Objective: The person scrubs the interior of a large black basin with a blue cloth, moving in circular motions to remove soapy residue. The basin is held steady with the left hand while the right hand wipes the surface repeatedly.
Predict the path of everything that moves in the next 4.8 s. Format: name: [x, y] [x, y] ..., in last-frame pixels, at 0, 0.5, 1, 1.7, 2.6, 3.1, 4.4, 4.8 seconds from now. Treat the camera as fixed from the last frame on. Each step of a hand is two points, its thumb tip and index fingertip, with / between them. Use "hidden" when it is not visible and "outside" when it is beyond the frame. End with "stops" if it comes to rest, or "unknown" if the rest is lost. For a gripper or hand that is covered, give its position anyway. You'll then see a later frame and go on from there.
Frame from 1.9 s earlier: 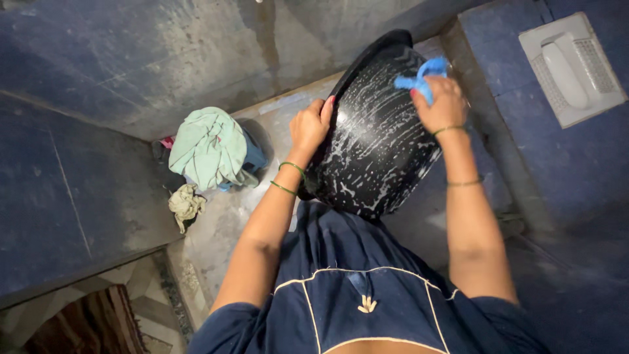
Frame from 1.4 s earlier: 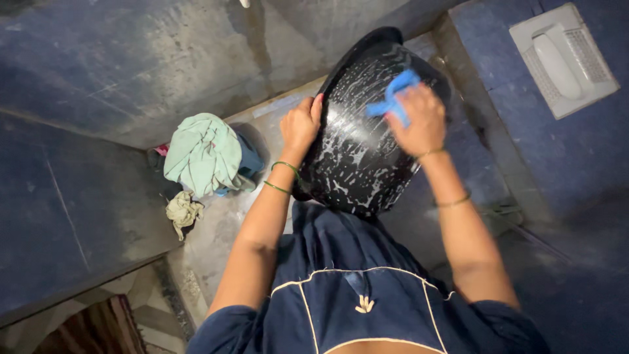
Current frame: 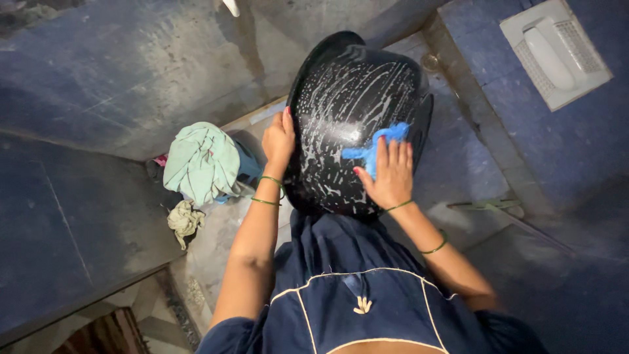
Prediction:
large black plastic basin: [358, 124] [354, 126] [355, 126] [349, 129] [336, 126] [340, 121] [344, 127] [346, 128]
blue scrubbing cloth: [379, 146] [381, 108] [384, 81] [343, 72] [373, 79] [325, 139] [299, 101] [348, 62]
left hand: [287, 111]/[288, 118] [301, 96]/[297, 106] [300, 92]/[296, 102] [296, 101]/[295, 111] [281, 100]/[278, 107] [278, 97]/[275, 99] [279, 101]/[279, 111] [282, 99]/[280, 108]
right hand: [356, 168]/[385, 135] [367, 130]/[382, 105] [373, 98]/[384, 78] [338, 96]/[345, 70] [365, 95]/[373, 77] [329, 159]/[325, 137] [301, 130]/[299, 102] [340, 81]/[353, 58]

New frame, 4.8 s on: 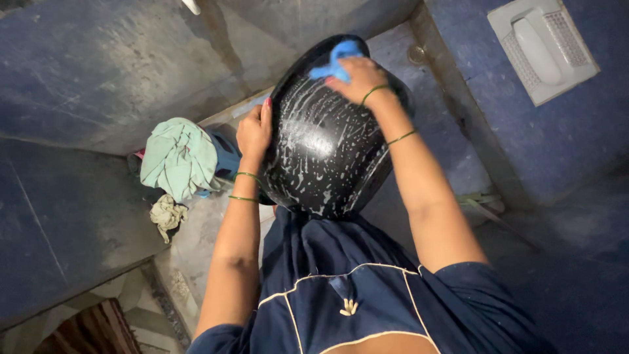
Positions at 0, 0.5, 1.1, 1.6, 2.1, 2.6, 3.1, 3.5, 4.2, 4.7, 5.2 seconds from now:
large black plastic basin: [335, 130] [336, 133] [335, 137] [329, 135] [331, 133] [332, 133] [334, 133] [349, 127] [329, 121] [343, 118] [343, 121]
blue scrubbing cloth: [336, 61] [290, 151] [329, 108] [356, 91] [291, 157] [347, 87] [304, 144] [306, 149] [312, 139] [293, 165] [306, 90]
left hand: [268, 102]/[267, 110] [270, 103]/[266, 112] [269, 105]/[266, 114] [267, 107]/[265, 118] [262, 109]/[262, 119] [262, 113]/[262, 123] [282, 91]/[271, 100] [315, 61]/[300, 71] [267, 138]/[265, 144] [287, 103]/[291, 113] [283, 106]/[288, 114]
right hand: [328, 81]/[340, 57] [296, 179]/[287, 150] [330, 135]/[332, 111] [352, 112]/[358, 93] [296, 181]/[289, 158] [342, 109]/[349, 89] [308, 167]/[304, 145] [313, 174]/[306, 154] [314, 167]/[310, 141] [300, 175]/[292, 158] [307, 116]/[305, 87]

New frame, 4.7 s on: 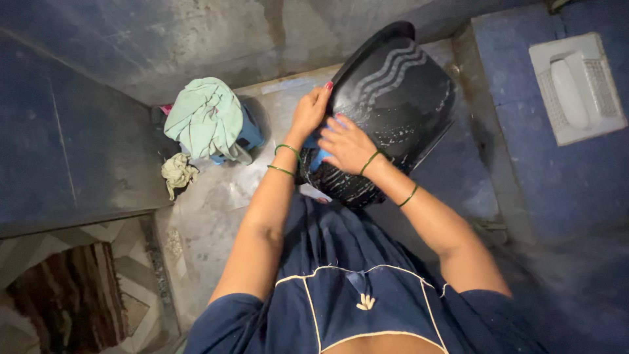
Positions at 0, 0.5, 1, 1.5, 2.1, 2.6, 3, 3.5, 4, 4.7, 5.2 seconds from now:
blue scrubbing cloth: [320, 149] [353, 78] [383, 53] [329, 132] [354, 94] [382, 70] [332, 103] [331, 108] [414, 71] [410, 73] [324, 107]
left hand: [329, 86]/[328, 98] [324, 89]/[324, 99] [322, 96]/[321, 102] [318, 91]/[318, 100] [315, 92]/[316, 100] [315, 100]/[317, 105] [315, 100]/[317, 106] [313, 99]/[314, 106] [323, 104]/[312, 110] [319, 101]/[313, 105] [310, 96]/[312, 109]
right hand: [325, 161]/[321, 142] [347, 104]/[352, 75] [377, 73]/[386, 49] [331, 155]/[325, 129] [354, 126]/[360, 101] [372, 92]/[381, 65] [336, 128]/[335, 101] [333, 134]/[332, 107] [402, 86]/[416, 66] [399, 89]/[410, 68] [327, 131]/[327, 106]

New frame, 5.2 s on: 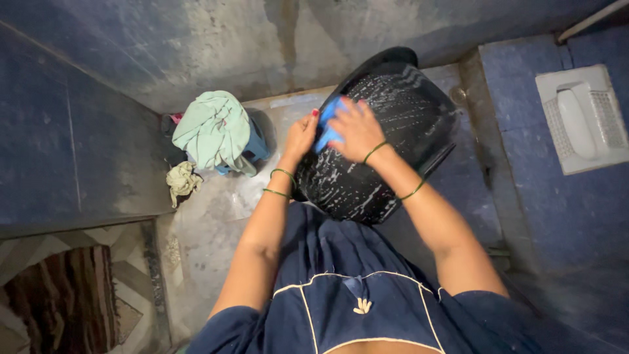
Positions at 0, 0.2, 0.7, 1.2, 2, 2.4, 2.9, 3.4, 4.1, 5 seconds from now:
large black plastic basin: [375, 136] [376, 137] [377, 136] [375, 135] [375, 136] [372, 135] [374, 134] [374, 136] [373, 133] [363, 127]
blue scrubbing cloth: [329, 123] [369, 78] [332, 133] [387, 106] [386, 111] [369, 106] [327, 128] [336, 101] [322, 138] [363, 125]
left hand: [316, 113]/[317, 125] [320, 115]/[318, 128] [319, 114]/[317, 124] [316, 113]/[315, 125] [315, 112]/[312, 122] [314, 112]/[312, 121] [315, 111]/[315, 123] [312, 111]/[313, 124] [312, 113]/[313, 127] [349, 121]/[340, 97]
right hand: [331, 146]/[332, 123] [362, 99]/[371, 75] [334, 157]/[330, 131] [381, 128]/[388, 104] [381, 134]/[388, 113] [367, 128]/[373, 108] [330, 151]/[327, 125] [331, 125]/[337, 102] [327, 161]/[325, 138] [359, 144]/[363, 126]

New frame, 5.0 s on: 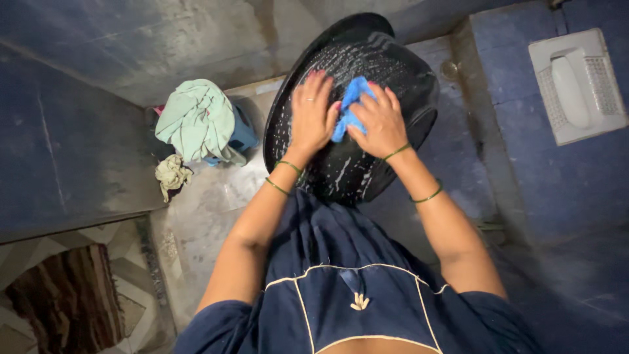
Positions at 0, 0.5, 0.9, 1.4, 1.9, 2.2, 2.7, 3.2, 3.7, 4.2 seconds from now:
blue scrubbing cloth: [352, 106] [383, 94] [400, 86] [375, 123] [402, 94] [360, 145] [382, 105] [401, 61] [369, 103] [371, 90]
left hand: [337, 103]/[325, 77] [337, 103]/[338, 77] [349, 107]/[341, 78] [350, 108]/[340, 76] [352, 107]/[343, 76] [351, 106]/[340, 76] [350, 106]/[339, 76] [351, 106]/[343, 79] [344, 105]/[344, 82] [343, 105]/[343, 82]
right hand: [349, 126]/[352, 107] [374, 119]/[386, 94] [383, 105]/[405, 81] [350, 145]/[381, 117] [378, 113]/[408, 88] [341, 165]/[364, 138] [364, 128]/[388, 100] [389, 76]/[400, 56] [356, 129]/[363, 102] [357, 119]/[364, 93]

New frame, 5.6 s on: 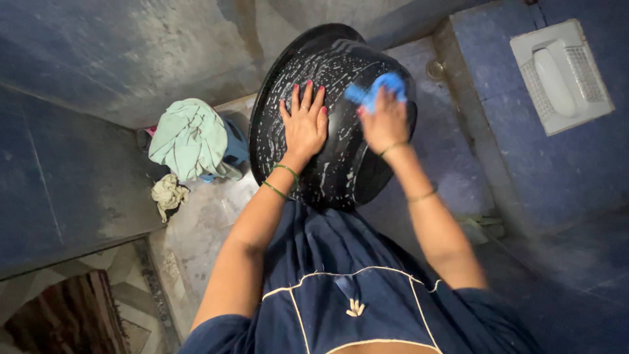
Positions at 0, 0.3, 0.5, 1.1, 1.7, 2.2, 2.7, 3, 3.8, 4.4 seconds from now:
large black plastic basin: [333, 116] [335, 115] [334, 115] [335, 116] [336, 117] [339, 110] [352, 115] stops
blue scrubbing cloth: [378, 91] [358, 101] [389, 61] [381, 78] [362, 116] [359, 123] [356, 112] [339, 106] [322, 123] [308, 145]
left hand: [324, 110]/[322, 88] [332, 113]/[329, 90] [337, 115]/[334, 92] [339, 118]/[336, 95] [296, 64]/[270, 54] [292, 89]/[288, 101] [319, 112]/[308, 108] [338, 79]/[327, 80] [327, 83]/[329, 85] [327, 82]/[330, 86]
right hand: [362, 110]/[384, 82] [348, 125]/[356, 99] [380, 76]/[387, 62] [369, 96]/[377, 78] [347, 139]/[355, 113] [344, 148]/[351, 121] [345, 139]/[348, 113] [326, 136]/[328, 111] [314, 153]/[315, 134] [301, 170]/[302, 156]

